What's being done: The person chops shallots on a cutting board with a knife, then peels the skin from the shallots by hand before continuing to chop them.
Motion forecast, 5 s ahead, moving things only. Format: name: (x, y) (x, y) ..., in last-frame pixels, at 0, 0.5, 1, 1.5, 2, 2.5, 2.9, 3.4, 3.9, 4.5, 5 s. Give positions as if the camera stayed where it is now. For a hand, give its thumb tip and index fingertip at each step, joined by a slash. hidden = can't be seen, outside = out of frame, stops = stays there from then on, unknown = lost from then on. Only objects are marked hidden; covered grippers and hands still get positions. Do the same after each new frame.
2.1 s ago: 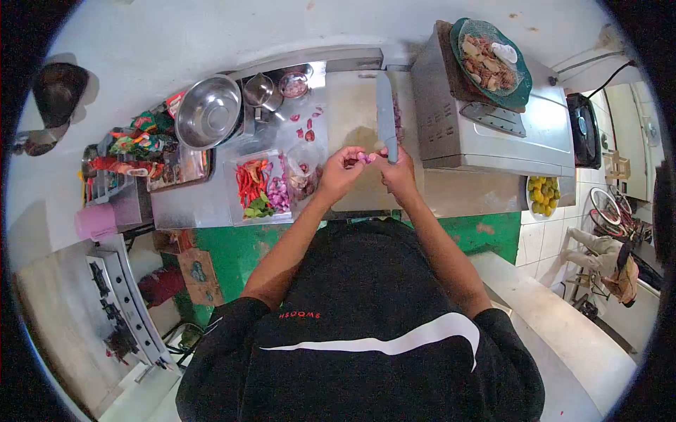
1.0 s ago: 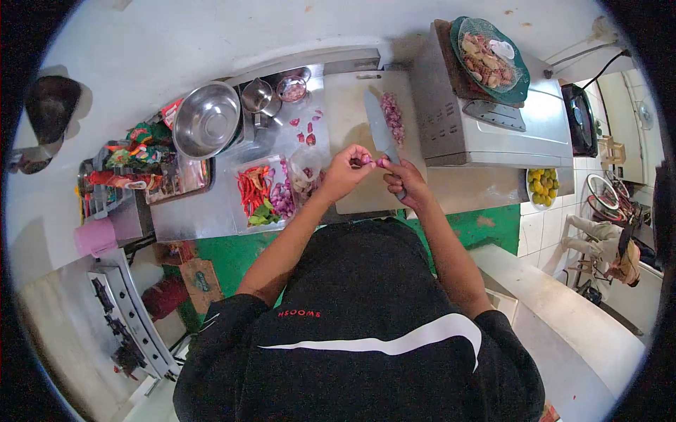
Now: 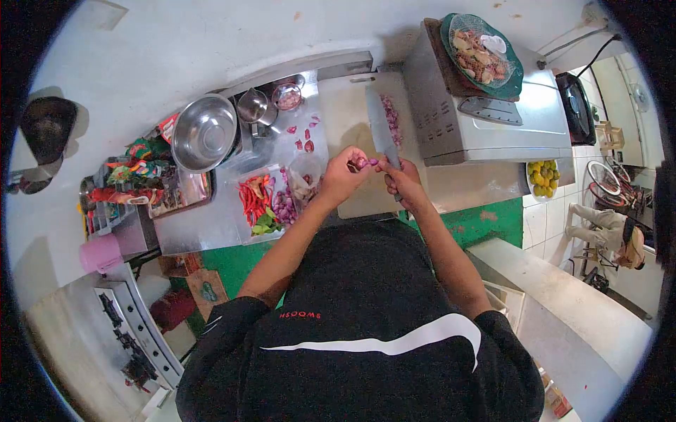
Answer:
large kitchen knife with grey handle: (381, 134) (386, 137) (405, 139) (398, 138) (379, 158) (363, 159) (371, 145) (359, 153) (367, 101) (369, 104) (372, 105)
small purple shallot: (362, 162) (349, 155) (360, 158) (371, 160) (381, 162) stops
small purple shallot: (375, 162) (382, 167) (393, 166) (388, 166) (364, 151) (361, 153) (357, 150) (346, 147) (356, 162) stops
left hand: (369, 167)/(363, 162) (357, 160)/(354, 154) (363, 171)/(363, 161) (387, 168)/(385, 156) (369, 159)/(360, 146) (364, 162)/(360, 152) (361, 160)/(354, 150) (350, 155)/(344, 145) (356, 170)/(352, 158) stops
right hand: (382, 162)/(381, 166) (391, 168)/(388, 169) (404, 167)/(396, 167) (394, 167)/(390, 172) (408, 183)/(402, 174) (407, 189)/(405, 175) (410, 177)/(408, 165) (395, 180)/(393, 168) (366, 162)/(374, 152) (360, 159)/(366, 151) (363, 160)/(369, 147)

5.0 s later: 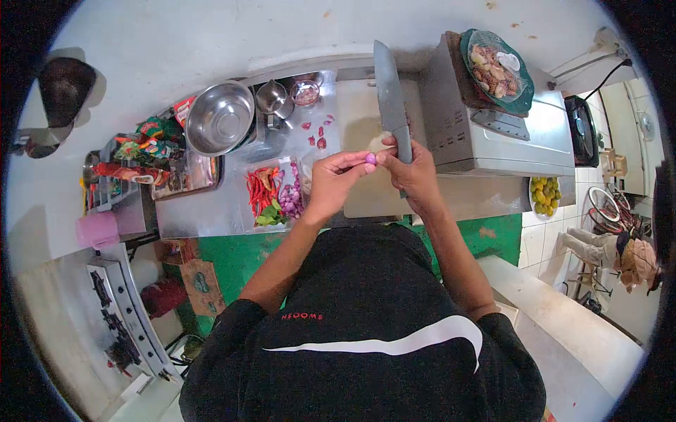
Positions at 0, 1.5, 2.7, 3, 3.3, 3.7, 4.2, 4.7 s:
large kitchen knife with grey handle: (393, 105) (317, 100) (315, 96) (345, 114) (391, 146) (413, 160) (417, 166) (403, 153)
small purple shallot: (371, 158) (313, 169) (276, 178) hidden hidden hidden hidden hidden
left hand: (371, 168)/(370, 154) (311, 168)/(319, 161) (279, 179)/(279, 175) (270, 194)/(271, 192) (291, 196)/(286, 189) (319, 187)/(315, 180) (385, 166)/(387, 160) (390, 172)/(386, 169)
right hand: (380, 156)/(385, 145) (325, 152)/(331, 140) (325, 124)/(328, 120) (356, 144)/(359, 143) (400, 177)/(402, 178) (423, 190)/(427, 193) (427, 195)/(430, 195) (408, 187)/(415, 185)

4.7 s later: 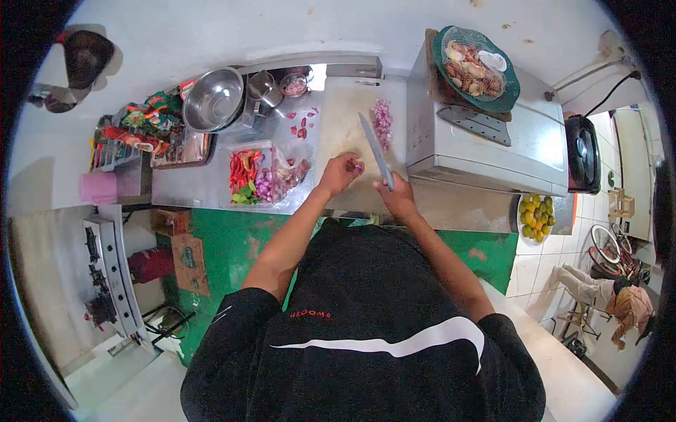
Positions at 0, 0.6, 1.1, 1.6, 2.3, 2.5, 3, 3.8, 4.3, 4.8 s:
large kitchen knife with grey handle: (376, 150) (367, 121) (362, 108) (357, 101) (369, 102) (365, 98) (333, 82) (294, 89) (306, 118) (313, 142)
small purple shallot: (358, 167) (354, 169) (335, 159) (324, 155) (327, 149) (326, 149) (312, 153) (281, 157) (285, 138) (308, 131)
left hand: (361, 168)/(359, 165) (351, 169)/(351, 167) (329, 160)/(335, 156) (317, 156)/(325, 150) (319, 151)/(324, 136) (317, 150)/(323, 138) (311, 160)/(311, 148) (280, 162)/(282, 153) (284, 145)/(282, 136) (303, 142)/(309, 126)
right hand: (376, 184)/(385, 184) (357, 168)/(368, 163) (341, 157)/(355, 153) (332, 153)/(348, 148) (341, 143)/(355, 140) (339, 141)/(353, 138) (320, 127)/(332, 124) (301, 120)/(305, 114) (315, 135)/(324, 137) (340, 170)/(348, 168)

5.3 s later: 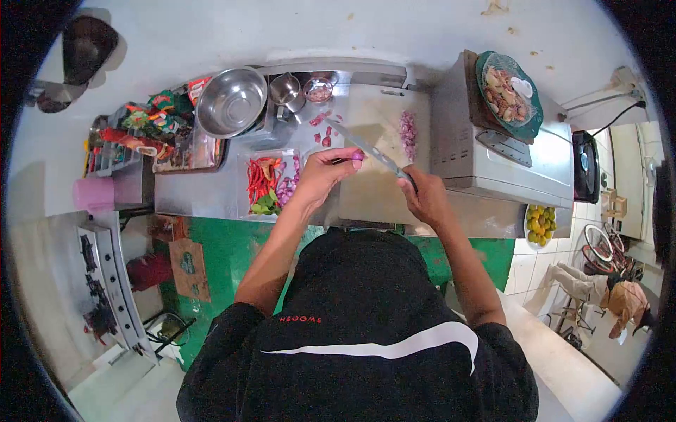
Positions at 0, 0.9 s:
large kitchen knife with grey handle: (369, 149) (384, 148)
small purple shallot: (358, 156) (376, 177)
left hand: (357, 167)/(358, 154) (376, 181)/(378, 175)

